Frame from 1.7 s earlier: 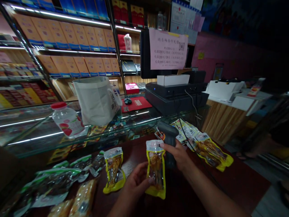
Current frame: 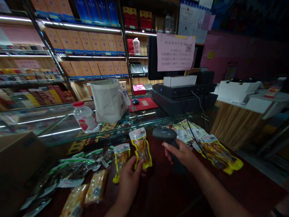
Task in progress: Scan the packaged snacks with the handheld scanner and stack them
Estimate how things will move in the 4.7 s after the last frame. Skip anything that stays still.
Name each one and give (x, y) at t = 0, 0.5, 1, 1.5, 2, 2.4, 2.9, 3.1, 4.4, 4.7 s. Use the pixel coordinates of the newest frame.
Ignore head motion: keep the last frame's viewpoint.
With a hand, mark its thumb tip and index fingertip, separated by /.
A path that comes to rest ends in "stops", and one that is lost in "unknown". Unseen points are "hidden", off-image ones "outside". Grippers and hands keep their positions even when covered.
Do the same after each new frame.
black handheld barcode scanner: (169, 143) (184, 136) (236, 125) (275, 136) (262, 133) (235, 129) (169, 139) (166, 141) (168, 143) (168, 143)
yellow-edged snack pouch: (141, 148) (134, 158) (136, 155) stops
yellow-edged snack pouch: (214, 157) (214, 157) (209, 152) (205, 148) (202, 153) (182, 162) (161, 186) (160, 188) (141, 151) (140, 151)
left hand: (145, 160)/(142, 162) (137, 166)/(133, 166) (175, 164)/(173, 161) (197, 147)/(200, 149) (188, 148)/(192, 153) (175, 152)/(171, 151) (152, 162)/(150, 166) (151, 161)/(150, 167) (144, 160)/(142, 158) (144, 160)/(142, 158)
right hand: (164, 143)/(165, 149) (180, 132)/(174, 135) (245, 124)/(221, 124) outside/(253, 141) (282, 138)/(245, 135) (245, 130)/(219, 129) (164, 155)/(164, 145) (162, 154)/(162, 147) (162, 145)/(165, 151) (162, 146)/(166, 155)

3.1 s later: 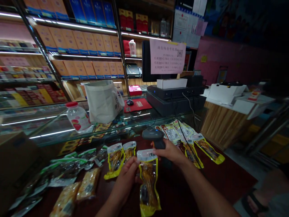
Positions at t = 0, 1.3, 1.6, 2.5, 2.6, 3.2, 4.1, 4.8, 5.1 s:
black handheld barcode scanner: (156, 139) (157, 141) (157, 141) (186, 128) (192, 127) (234, 128) (188, 129) (158, 136) (152, 143)
yellow-edged snack pouch: (149, 182) (133, 150) (132, 150) (141, 149) (141, 152) stops
yellow-edged snack pouch: (192, 153) (192, 153) (192, 153) (192, 153) (192, 153) (194, 151) (160, 164) (138, 161) (120, 149)
left hand: (141, 158)/(141, 164) (135, 157)/(134, 156) (136, 157)/(134, 157) (143, 157)/(138, 159) (141, 157)/(137, 158) (188, 151)/(187, 156) (153, 164)/(150, 171) (133, 169)/(134, 172) (119, 160)/(120, 161)
right hand: (151, 152)/(152, 145) (151, 143)/(155, 149) (151, 144)/(155, 152) (185, 125)/(177, 127) (193, 124)/(183, 126) (245, 131)/(228, 129) (184, 127)/(179, 129) (149, 140)/(152, 137) (145, 142)/(146, 143)

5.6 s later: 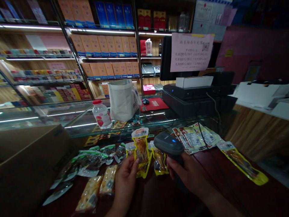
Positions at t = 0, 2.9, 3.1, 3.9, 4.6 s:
black handheld barcode scanner: (172, 153) (231, 138) (216, 138) (176, 148) (175, 152)
yellow-edged snack pouch: (141, 148) (149, 163) stops
yellow-edged snack pouch: (241, 163) hidden (200, 174) (167, 181) (143, 151)
right hand: (166, 157)/(168, 164) (232, 141)/(213, 137) (218, 138)/(199, 136) (167, 158)/(169, 155) (169, 153)/(168, 154)

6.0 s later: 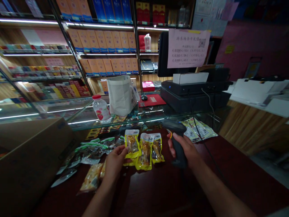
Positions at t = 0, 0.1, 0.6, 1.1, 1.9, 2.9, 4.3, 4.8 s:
black handheld barcode scanner: (177, 137) (179, 136) (218, 124) (212, 123) (228, 121) (180, 155) (163, 203) (170, 189)
yellow-edged snack pouch: (156, 149) (156, 149) (156, 149) (149, 142) (146, 145) stops
yellow-edged snack pouch: (145, 153) (145, 153) (149, 153) (141, 155) (138, 157) stops
yellow-edged snack pouch: (132, 144) (132, 145) (135, 144) (127, 152) (125, 149) stops
pale green flat snack packet: hidden hidden (186, 131) (186, 131) (186, 129) hidden outside outside
left hand: (129, 148)/(128, 146) (129, 148)/(128, 145) (153, 149)/(153, 146) (155, 151)/(155, 148) (185, 132)/(176, 127) outside outside/(126, 211) outside
right hand: (173, 134)/(168, 137) (177, 131)/(171, 134) (221, 120)/(208, 120) (213, 121)/(203, 122) (231, 118)/(217, 118) (162, 183)/(166, 168) outside/(153, 201) (151, 203)/(157, 186)

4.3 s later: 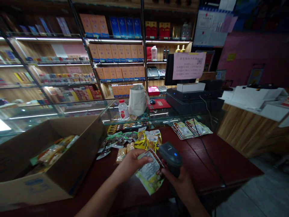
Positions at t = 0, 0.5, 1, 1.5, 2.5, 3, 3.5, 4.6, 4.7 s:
black handheld barcode scanner: (171, 160) (175, 155) (169, 158) (166, 160) (199, 161) (224, 166) (225, 163) (206, 155) (205, 155)
pale green flat snack packet: (150, 172) (150, 156) (147, 148) (146, 148) (144, 157) stops
pale green flat snack packet: (182, 130) (182, 130) (182, 130) (182, 130) (182, 130) (182, 130) hidden (180, 155) (180, 163)
left hand: (153, 158)/(152, 161) (156, 169)/(156, 169) (146, 158)/(144, 165) (142, 160)/(139, 167) (134, 164)/(128, 170) (178, 135)/(178, 134) unknown
right hand: (163, 168)/(165, 161) (165, 158)/(166, 156) (165, 163)/(163, 170) (160, 165)/(159, 173) (195, 159)/(190, 161) (218, 161)/(212, 163) (221, 161)/(209, 165) (196, 160)/(196, 160) (197, 162)/(195, 156)

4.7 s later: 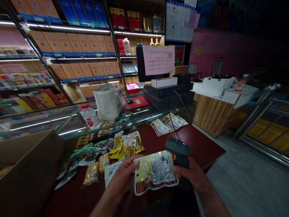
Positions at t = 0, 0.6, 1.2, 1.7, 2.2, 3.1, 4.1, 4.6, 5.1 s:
black handheld barcode scanner: (179, 156) (174, 150) (157, 169) (158, 169) (167, 168) (172, 163) (191, 158) (186, 157) (176, 156)
pale green flat snack packet: (156, 172) (138, 162) (136, 158) (137, 159) (132, 170) (119, 170) stops
pale green flat snack packet: (159, 127) (159, 127) (159, 127) (159, 127) (159, 127) (159, 127) (158, 128) (159, 156) (156, 182)
left hand: (141, 163)/(144, 159) (133, 173)/(136, 174) (135, 171)/(138, 170) (136, 172)/(137, 175) (129, 182)/(128, 178) (111, 169)/(108, 163) (157, 131)/(153, 135) (157, 166)/(153, 167) (142, 182)/(142, 185)
right hand: (171, 167)/(171, 158) (167, 152)/(167, 152) (152, 177)/(151, 182) (154, 177)/(152, 187) (163, 172)/(160, 173) (169, 166)/(165, 170) (187, 159)/(182, 163) (174, 162)/(176, 161) (172, 173)/(170, 162)

